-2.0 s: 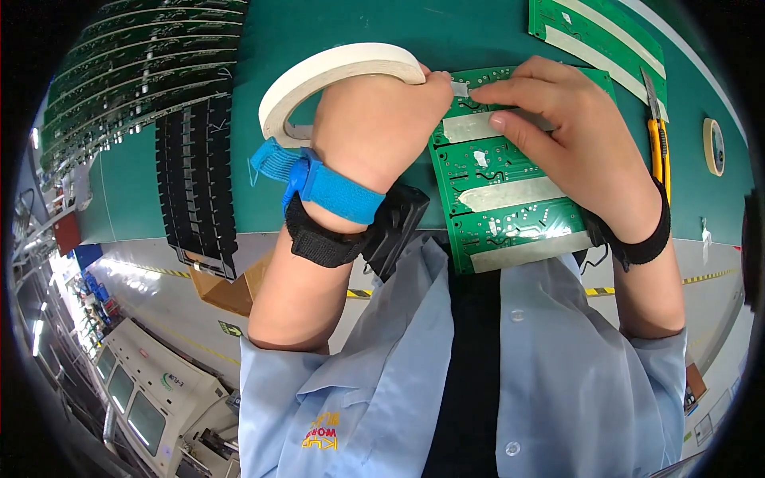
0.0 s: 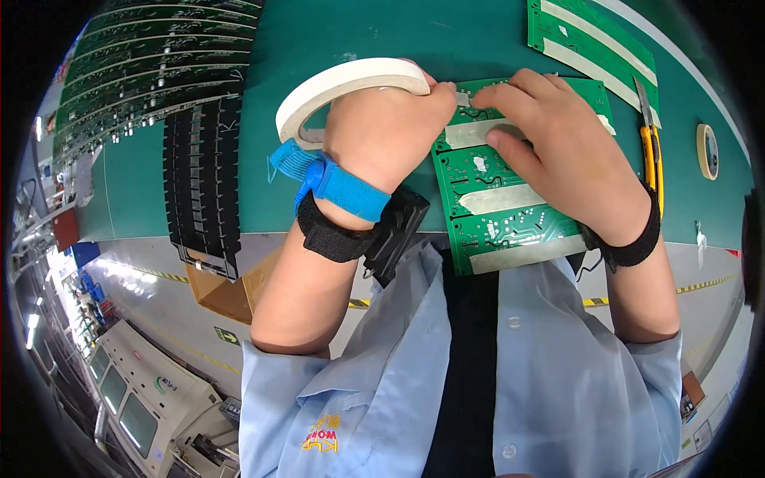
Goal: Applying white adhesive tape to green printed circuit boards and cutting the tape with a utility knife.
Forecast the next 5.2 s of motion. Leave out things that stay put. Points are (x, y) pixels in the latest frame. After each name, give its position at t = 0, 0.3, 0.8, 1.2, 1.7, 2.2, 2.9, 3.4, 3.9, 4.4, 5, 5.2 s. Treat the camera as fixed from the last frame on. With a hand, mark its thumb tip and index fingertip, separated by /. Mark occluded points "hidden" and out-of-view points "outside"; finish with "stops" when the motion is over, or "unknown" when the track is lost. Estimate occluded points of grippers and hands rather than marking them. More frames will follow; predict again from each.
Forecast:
white tape roll: hidden (347, 81) (349, 82) (346, 79) (341, 75) (339, 79) (341, 101) (352, 110) stops
right hand: (506, 127)/(479, 97) (509, 129)/(481, 98) (511, 124)/(483, 98) (521, 116)/(490, 93) (518, 122)/(491, 103) stops

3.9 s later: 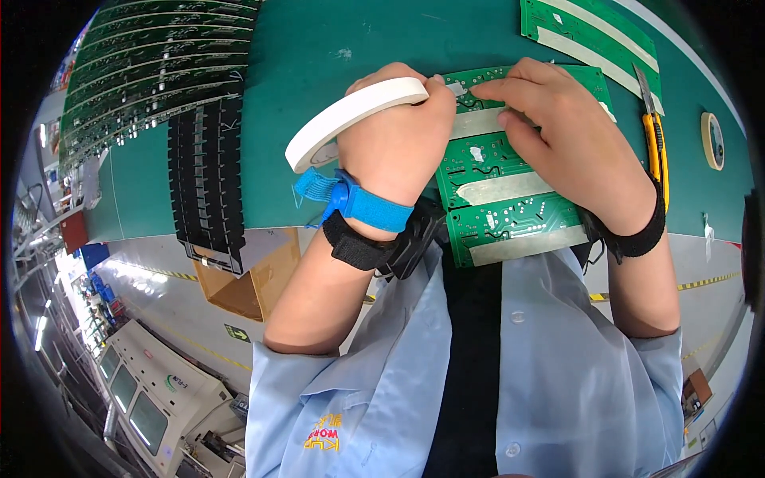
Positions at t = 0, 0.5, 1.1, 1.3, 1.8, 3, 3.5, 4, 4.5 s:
right hand: (516, 112)/(485, 88) (515, 117)/(477, 90) (520, 111)/(484, 86) (517, 115)/(480, 88) (518, 113)/(479, 87) (514, 121)/(470, 90) (514, 123)/(472, 92) (548, 120)/(523, 91) (645, 147)/(657, 137)

